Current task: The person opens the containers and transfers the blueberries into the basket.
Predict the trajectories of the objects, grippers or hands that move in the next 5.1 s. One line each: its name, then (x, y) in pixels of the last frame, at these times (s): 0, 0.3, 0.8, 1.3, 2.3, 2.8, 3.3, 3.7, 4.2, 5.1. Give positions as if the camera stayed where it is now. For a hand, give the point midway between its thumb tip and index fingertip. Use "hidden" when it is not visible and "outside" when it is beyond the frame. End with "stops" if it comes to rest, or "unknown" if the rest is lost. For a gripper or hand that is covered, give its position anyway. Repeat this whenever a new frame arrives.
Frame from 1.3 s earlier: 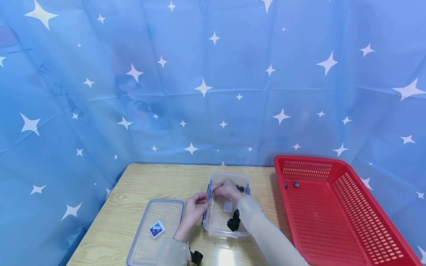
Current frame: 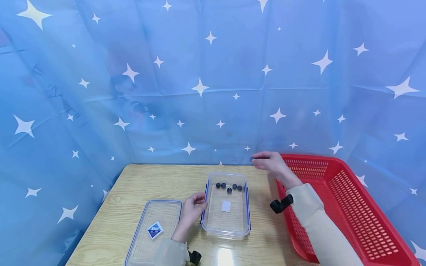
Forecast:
blueberry: (252, 159) (269, 160) (285, 162) (295, 172) (284, 187) stops
right hand: (258, 159) (273, 158) (292, 162) (301, 173) (293, 170) (271, 163) (252, 167) (237, 173) (227, 178) (222, 184)

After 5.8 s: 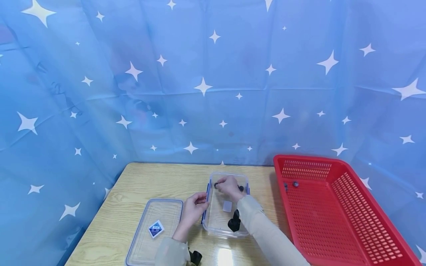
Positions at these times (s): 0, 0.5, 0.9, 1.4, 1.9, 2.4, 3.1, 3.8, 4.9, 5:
blueberry: (216, 185) (215, 186) (214, 192) (215, 188) (227, 177) (242, 170) (270, 168) (294, 176) (296, 193) (296, 193)
right hand: (222, 185) (221, 189) (220, 195) (221, 191) (233, 177) (248, 171) (276, 169) (299, 177) (303, 178) (300, 174)

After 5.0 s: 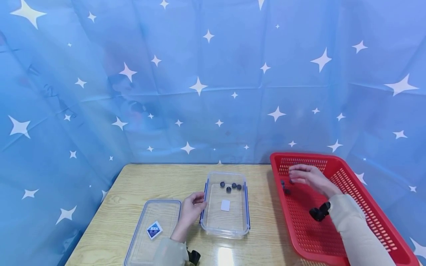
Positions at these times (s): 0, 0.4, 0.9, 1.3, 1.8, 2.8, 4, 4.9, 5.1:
right hand: (296, 171) (283, 162) (265, 161) (249, 162) (234, 167) (230, 179) (231, 184) (229, 190) (229, 187)

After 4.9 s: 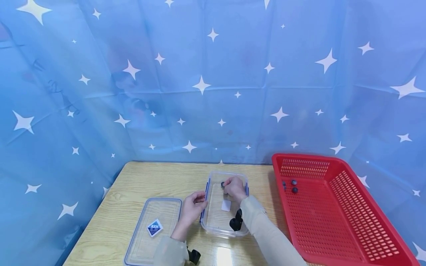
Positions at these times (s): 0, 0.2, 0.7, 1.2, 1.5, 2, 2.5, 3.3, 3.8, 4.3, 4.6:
blueberry: (226, 194) (228, 189) (232, 176) (242, 166) (252, 166) (275, 171) (293, 180) (289, 189) (286, 194) stops
right hand: (230, 190) (230, 187) (236, 174) (247, 164) (258, 163) (281, 167) (298, 178) (302, 179) (289, 169) (265, 164) (256, 163)

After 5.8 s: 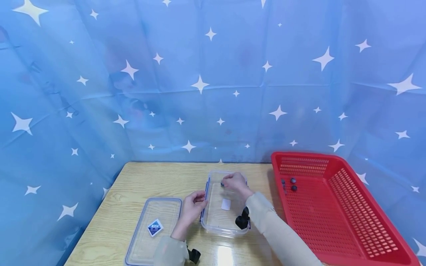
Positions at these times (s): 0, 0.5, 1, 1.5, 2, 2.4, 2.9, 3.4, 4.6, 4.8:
blueberry: (222, 184) (222, 184) (217, 184) (213, 185) (213, 188) (217, 175) (232, 165) (255, 162) (300, 172) (303, 173)
right hand: (228, 180) (229, 182) (222, 183) (219, 186) (218, 188) (222, 174) (238, 164) (261, 162) (308, 170) (310, 171)

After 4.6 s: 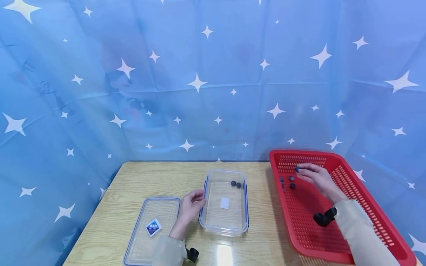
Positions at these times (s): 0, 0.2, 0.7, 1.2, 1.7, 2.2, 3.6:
blueberry: (298, 170) (301, 171) (285, 186) stops
right hand: (306, 168) (308, 169) (308, 166) (286, 158) (268, 154) (248, 156) (233, 174)

